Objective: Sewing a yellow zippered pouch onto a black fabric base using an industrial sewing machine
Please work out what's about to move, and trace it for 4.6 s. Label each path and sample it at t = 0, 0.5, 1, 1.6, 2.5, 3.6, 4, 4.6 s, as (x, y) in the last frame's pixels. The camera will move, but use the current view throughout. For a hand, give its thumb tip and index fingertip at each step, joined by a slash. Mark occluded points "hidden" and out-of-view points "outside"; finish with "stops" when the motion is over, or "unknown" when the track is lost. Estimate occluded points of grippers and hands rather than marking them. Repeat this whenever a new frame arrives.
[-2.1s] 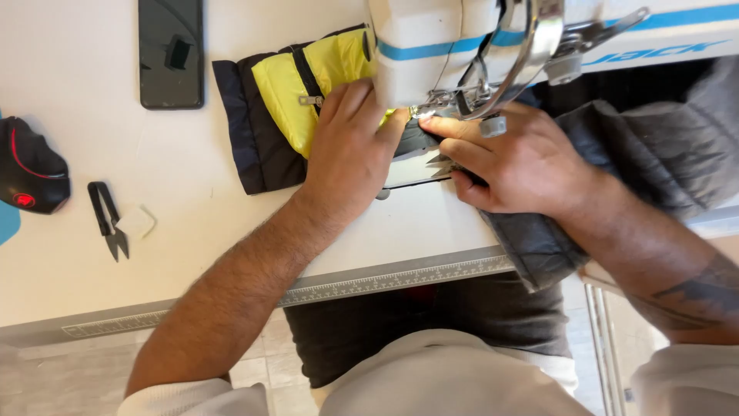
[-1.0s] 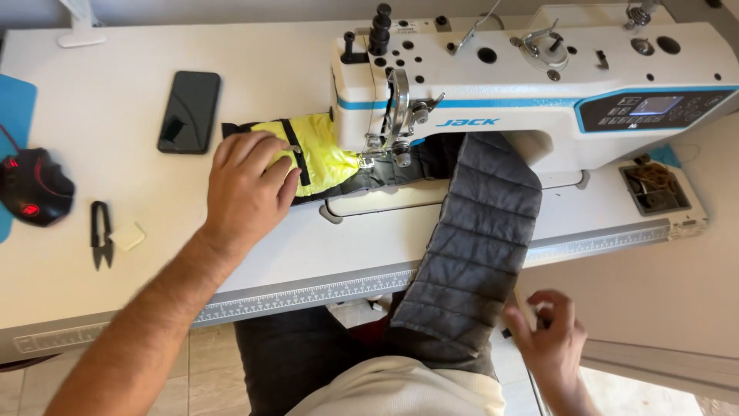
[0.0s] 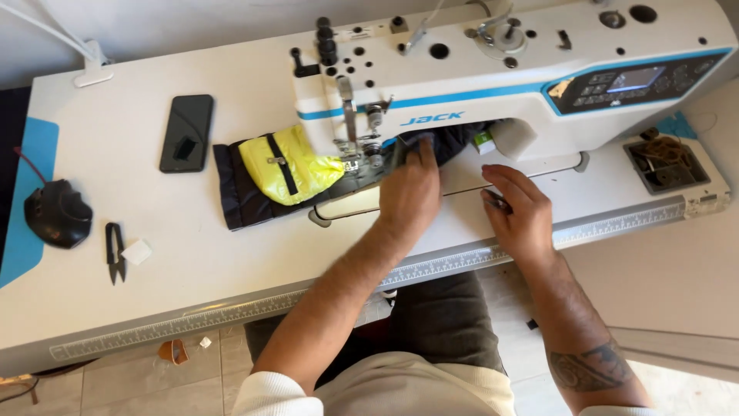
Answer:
black quilted fabric with yellow zippered pouch: (296, 165) (294, 173) (297, 175) (308, 198) (320, 199) (335, 206) (332, 207) (326, 201)
silver thread snips: (499, 201) (515, 188) (506, 183) (506, 184) (511, 187) stops
left hand: (434, 176)/(422, 144) (444, 112)/(443, 99) (326, 249)/(330, 239) (350, 326)/(307, 268) (288, 122)/(317, 110) (348, 175)/(327, 175) (341, 174)/(320, 179) (334, 172)/(317, 174)
right hand: (484, 190)/(482, 174) (502, 188)/(518, 168) (503, 185)/(506, 168) (495, 185)/(505, 170) (366, 199)/(356, 187) (367, 200)/(357, 193) (375, 204)/(353, 198) (367, 187)/(353, 179)

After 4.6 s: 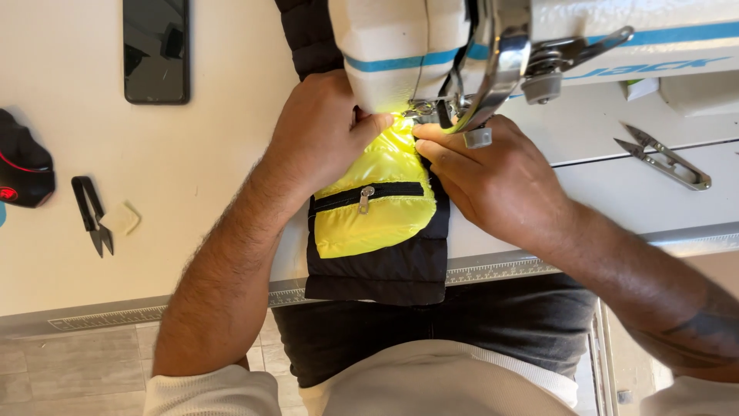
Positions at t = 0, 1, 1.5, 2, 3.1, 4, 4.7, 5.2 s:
black quilted fabric with yellow zippered pouch: (375, 176) (350, 157) (365, 183) (367, 175) (369, 175) (374, 184) (391, 168) (386, 167)
silver thread snips: (665, 158) (665, 158) (665, 158) (665, 158) (665, 158) (665, 158) (659, 154) (638, 156)
left hand: (387, 120)/(361, 123) (376, 102)/(370, 94) (372, 157)/(372, 102) (357, 151)/(375, 119) (360, 159)/(374, 124) (370, 168)/(381, 125) (400, 184)/(400, 123) (399, 183)/(400, 132)
right hand: (442, 156)/(421, 143) (429, 166)/(407, 147) (435, 163)/(408, 152) (432, 161)/(405, 147) (432, 165)/(412, 148) (428, 171)/(414, 150) (660, 171)/(672, 154) (658, 166)/(650, 149)

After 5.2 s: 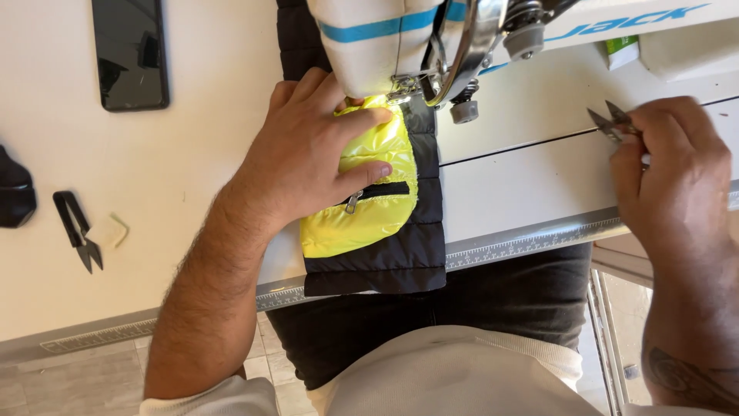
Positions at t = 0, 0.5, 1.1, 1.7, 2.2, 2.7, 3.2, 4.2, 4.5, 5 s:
silver thread snips: (621, 127) (435, 119) (408, 109) (406, 112) (402, 111) (428, 117) (503, 94) stops
left hand: (387, 172)/(383, 121) (374, 167)/(380, 118) (368, 169)/(377, 119) (369, 171)/(382, 120) (361, 169)/(380, 117) (358, 172)/(382, 120) (358, 170)/(393, 117) (369, 170)/(374, 118) (372, 168)/(366, 111) (366, 179)/(372, 103)
right hand: (641, 134)/(632, 118) (432, 132)/(456, 105) (404, 113)/(414, 78) (405, 116)/(424, 105) (395, 120)/(430, 113) (430, 125)/(470, 117) (409, 141)/(398, 132) (423, 144)/(396, 136) (417, 140)/(399, 141) (415, 140)/(397, 140)

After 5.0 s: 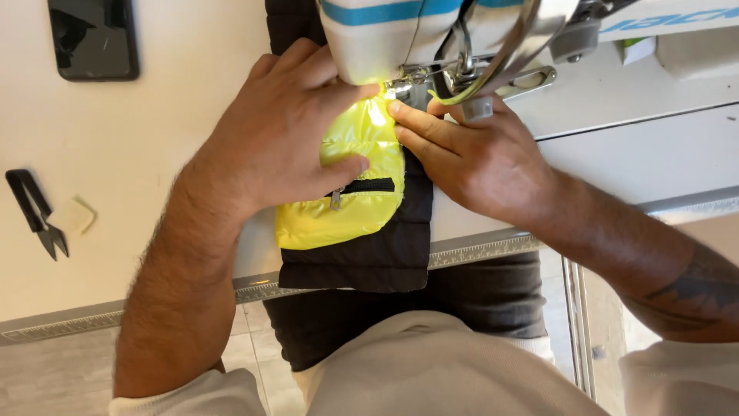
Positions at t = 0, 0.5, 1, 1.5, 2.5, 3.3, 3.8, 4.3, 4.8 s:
black quilted fabric with yellow zippered pouch: (358, 144) (358, 143) (361, 141) (354, 156) (348, 153) (369, 125) (372, 130) (370, 129) (350, 121)
silver thread snips: (520, 83) (520, 83) (520, 83) (520, 83) (473, 114) (505, 105) (439, 136) (435, 141) (445, 125)
left hand: (364, 170)/(373, 87) (359, 170)/(372, 88) (361, 165)/(369, 87) (352, 141)/(350, 79) (275, 77)/(295, 55) (432, 193)/(397, 150) (418, 202)/(397, 152) (436, 202)/(406, 155) (383, 203)/(398, 142)
right hand: (419, 132)/(399, 130) (427, 134)/(397, 128) (430, 130)/(400, 122) (432, 125)/(413, 140) (471, 121)/(498, 141) (537, 127)/(528, 104) (443, 149)/(469, 128) (445, 154)/(465, 133) (449, 136)/(464, 111)

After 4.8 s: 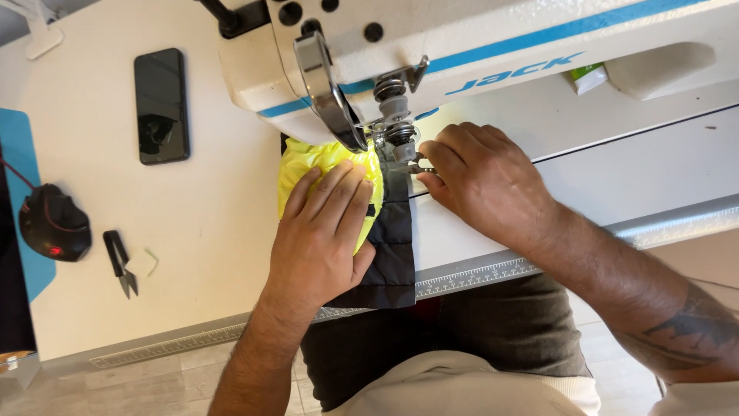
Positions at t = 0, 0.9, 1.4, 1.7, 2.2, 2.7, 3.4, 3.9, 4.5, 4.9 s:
silver thread snips: (416, 168) (394, 159) (392, 160) (388, 164) (405, 155) (397, 166) (394, 171) (384, 177) (386, 179) (384, 183)
left hand: (365, 237)/(369, 186) (360, 241)/(357, 188) (365, 244)/(366, 192) (366, 245)/(366, 194) (369, 244)/(365, 199) (363, 242)/(363, 198) (362, 242)/(362, 196) (368, 243)/(367, 196) (363, 242)/(364, 196) (371, 231)/(365, 205)
right hand: (424, 176)/(427, 154) (404, 160)/(424, 160) (407, 159)/(412, 150) (405, 165)/(418, 166) (415, 168)/(449, 169) (412, 168)/(431, 169) (409, 170)/(424, 172) (402, 167)/(410, 177) (404, 170)/(413, 178) (404, 169)/(416, 186)

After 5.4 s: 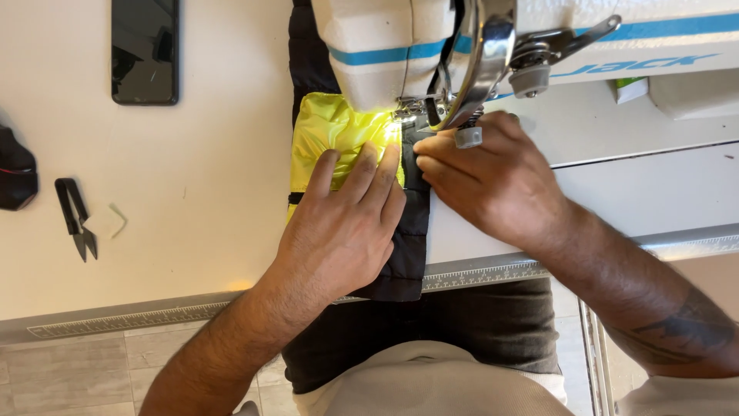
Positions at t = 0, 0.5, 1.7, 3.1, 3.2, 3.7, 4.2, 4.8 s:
black quilted fabric with yellow zippered pouch: (349, 150) (347, 147) (346, 147) (340, 146) (342, 147) (343, 145) (343, 140) (378, 147)
silver thread snips: (433, 149) (445, 135) (438, 134) (499, 110) (499, 110) (499, 110) hidden hidden
left hand: (389, 220)/(386, 187) (382, 231)/(386, 181) (384, 230)/(388, 187) (392, 229)/(390, 180) (394, 230)/(392, 179) (389, 224)/(389, 180) (394, 216)/(390, 171) (389, 224)/(383, 169)
right hand: (421, 157)/(426, 167) (464, 155)/(494, 141) (442, 150)/(481, 152) (431, 154)/(406, 148) (425, 153)/(405, 147) (444, 162)/(424, 149) (473, 139)/(495, 129) (436, 185)/(435, 169)

